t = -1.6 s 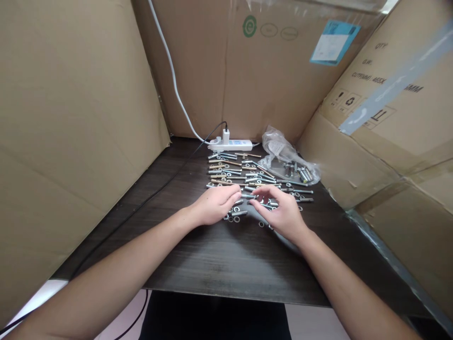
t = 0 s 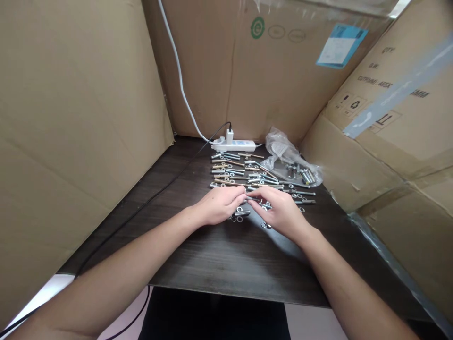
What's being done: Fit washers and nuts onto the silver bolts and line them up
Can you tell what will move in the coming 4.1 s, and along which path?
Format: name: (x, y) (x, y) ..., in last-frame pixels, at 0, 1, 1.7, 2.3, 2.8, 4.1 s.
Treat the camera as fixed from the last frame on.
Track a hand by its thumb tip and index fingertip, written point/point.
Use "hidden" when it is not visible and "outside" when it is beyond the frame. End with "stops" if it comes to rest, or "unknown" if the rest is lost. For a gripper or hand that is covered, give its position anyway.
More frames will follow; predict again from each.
silver bolt: (245, 196) (257, 203) (265, 213) (264, 214) (258, 211) (258, 211)
silver bolt sleeve: (252, 198) (272, 207) (280, 215) stops
left hand: (245, 197)/(241, 204) (255, 200)/(245, 210) (263, 214)/(254, 213) (262, 214)/(255, 212) (245, 193)/(247, 196) (236, 191)/(239, 193)
right hand: (252, 202)/(248, 199) (282, 215)/(280, 211) (291, 220)/(287, 218) (291, 219)/(287, 214) (277, 234)/(265, 228) (295, 171)/(295, 173)

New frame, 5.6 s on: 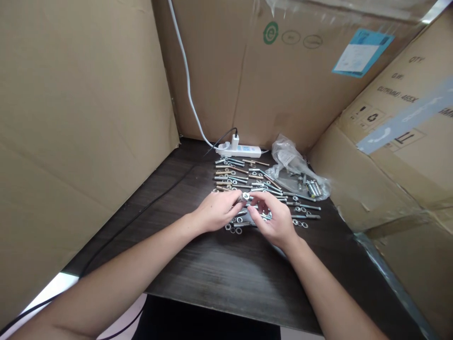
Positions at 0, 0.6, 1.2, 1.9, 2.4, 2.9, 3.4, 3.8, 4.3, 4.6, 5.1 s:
right hand: (251, 209)/(249, 198) (253, 206)/(252, 200) (254, 205)/(251, 200) (253, 204)/(251, 205) (254, 203)/(250, 202) (253, 207)/(250, 199) (253, 204)/(250, 205) (254, 203)/(250, 201) (251, 206)/(249, 201) (256, 201)/(251, 208) (253, 207)/(251, 203)

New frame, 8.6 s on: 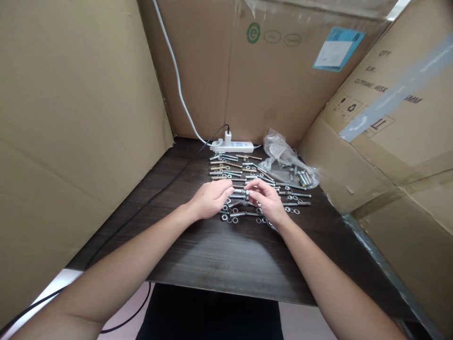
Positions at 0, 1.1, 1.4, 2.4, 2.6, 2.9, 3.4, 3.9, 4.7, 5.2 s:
silver bolt: (238, 191) (237, 190) (238, 190) (238, 190) (238, 190) (238, 190) (238, 191) (237, 190) (229, 184) (234, 186)
silver bolt sleeve: (237, 191) (237, 190) (237, 190) (237, 190) (237, 190) (237, 190) (237, 191) (237, 190) (229, 184) (234, 186)
silver hex nut: (248, 192) (247, 190) (248, 190) (248, 190) (248, 190) (247, 190) (248, 191) (249, 190) (267, 191) (296, 223)
right hand: (249, 192)/(246, 191) (248, 190)/(245, 193) (248, 190)/(248, 188) (249, 189)/(245, 189) (249, 187)/(246, 194) (248, 191)/(247, 193) (250, 193)/(246, 190) (249, 186)/(245, 198) (268, 198)/(267, 193) (298, 226)/(295, 223)

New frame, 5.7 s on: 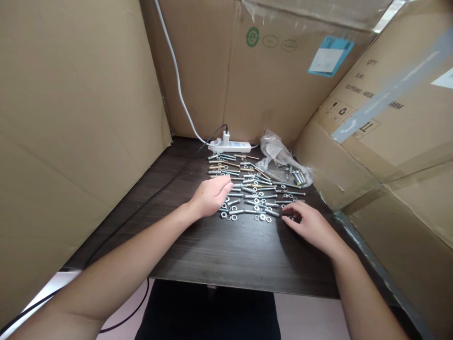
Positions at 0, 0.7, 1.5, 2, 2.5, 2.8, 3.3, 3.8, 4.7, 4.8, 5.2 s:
silver bolt: (234, 185) (237, 188) (240, 192) (240, 193) (240, 194) (241, 194) (241, 194) (241, 192) stops
silver bolt sleeve: (234, 185) (237, 188) (240, 192) (239, 193) (240, 194) (240, 194) (240, 194) (240, 192) stops
silver lock washer: hidden hidden (245, 193) (246, 194) (246, 194) (246, 194) (248, 194) (248, 194) (268, 191) (281, 196) (298, 221)
thin silver washer: hidden hidden (244, 193) (245, 194) (245, 194) (245, 194) (247, 194) (248, 193) (268, 192) (281, 197) (300, 222)
right hand: (285, 218)/(283, 214) (265, 202)/(261, 198) (247, 198)/(245, 194) (247, 200)/(245, 194) (245, 201)/(245, 194) (245, 201)/(246, 193) (246, 199)/(247, 192) (247, 198)/(251, 195) (270, 195)/(270, 194) (283, 203)/(283, 202) (302, 226)/(301, 227)

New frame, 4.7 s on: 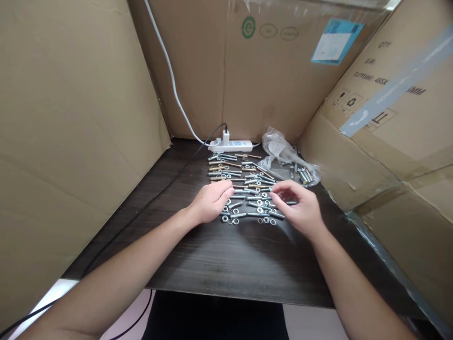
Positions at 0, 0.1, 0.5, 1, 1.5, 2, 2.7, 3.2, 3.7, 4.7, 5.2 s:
silver bolt: (238, 191) (238, 191) (239, 192) (239, 192) (243, 197) (241, 198) (245, 197) (284, 203) (292, 208) (290, 212) (293, 212)
silver bolt sleeve: (238, 191) (238, 191) (240, 192) (239, 192) (243, 197) (244, 198) (317, 213) (307, 213) (308, 211) (311, 211) (312, 213)
silver lock washer: (271, 193) (285, 198) (305, 223) (302, 221) stops
thin silver washer: (271, 194) (285, 199) (307, 224) (311, 223) (309, 222) stops
left hand: (233, 190)/(225, 200) (233, 190)/(224, 200) (234, 191)/(226, 201) (234, 192)/(226, 201) (237, 195)/(228, 204) (239, 199)/(236, 205) (239, 198)/(238, 203) (281, 205)/(271, 206) (291, 210)/(283, 209) (283, 213)/(280, 211) (229, 177)/(230, 180)
right hand: (273, 197)/(273, 196) (287, 206)/(287, 204) (310, 229)/(309, 230) (312, 225)/(311, 226) (294, 212)/(291, 211) (247, 204)/(244, 199) (320, 217)/(318, 211) (315, 218)/(309, 212) (316, 215)/(309, 209) (320, 215)/(311, 209) (324, 202)/(316, 197)

